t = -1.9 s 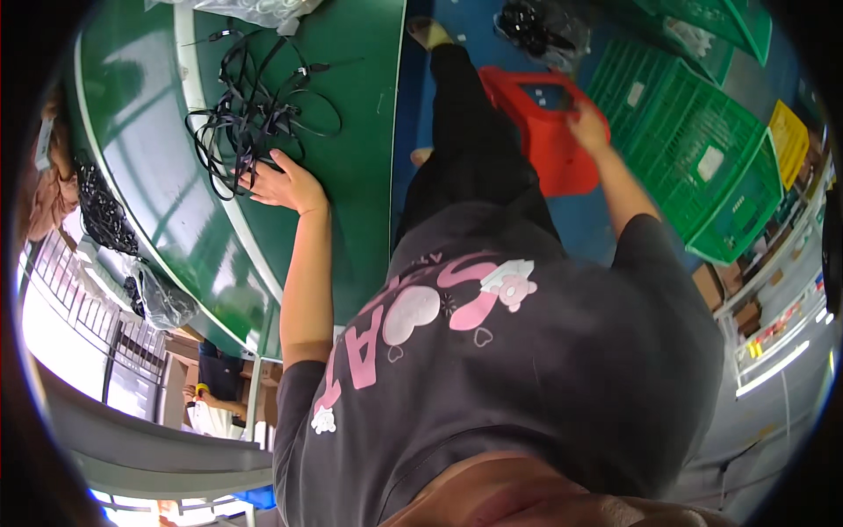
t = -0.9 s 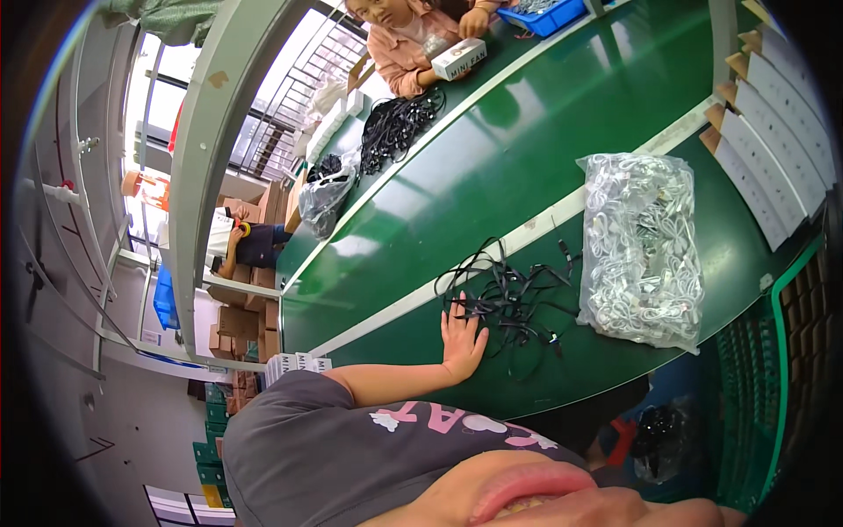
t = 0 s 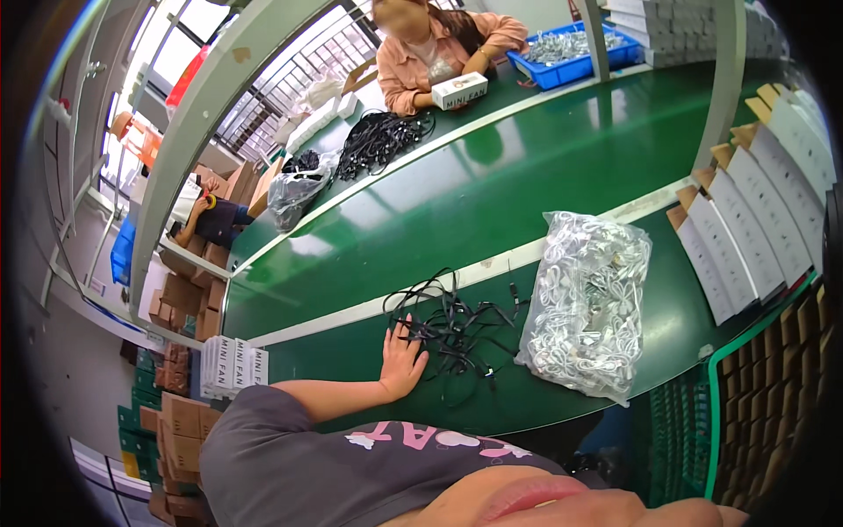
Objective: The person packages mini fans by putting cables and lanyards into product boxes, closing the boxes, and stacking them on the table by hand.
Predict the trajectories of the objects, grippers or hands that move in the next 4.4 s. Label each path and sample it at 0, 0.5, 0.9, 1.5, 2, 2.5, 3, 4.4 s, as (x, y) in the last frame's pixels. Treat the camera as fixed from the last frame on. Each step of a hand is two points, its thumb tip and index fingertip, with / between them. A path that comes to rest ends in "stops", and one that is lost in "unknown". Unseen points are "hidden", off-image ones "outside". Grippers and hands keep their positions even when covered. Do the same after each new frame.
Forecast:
left hand: (426, 354)/(421, 334) (410, 345)/(413, 329) (353, 356)/(344, 340) unknown

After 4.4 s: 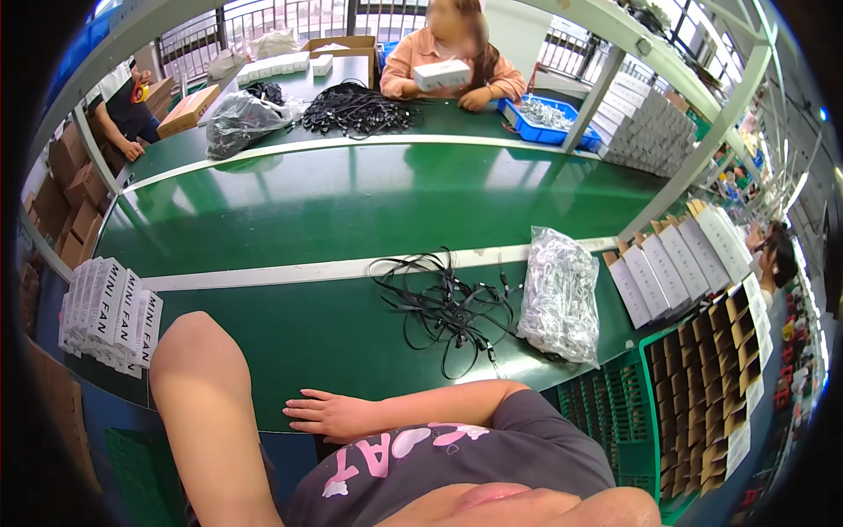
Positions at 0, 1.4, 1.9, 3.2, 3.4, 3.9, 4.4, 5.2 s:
left hand: outside (384, 312)/(381, 280) (375, 311)/(374, 279) unknown
right hand: (328, 442)/(293, 425) (320, 432)/(293, 427) (311, 436)/(292, 429) (321, 438)/(292, 428) (322, 437)/(291, 427) unknown

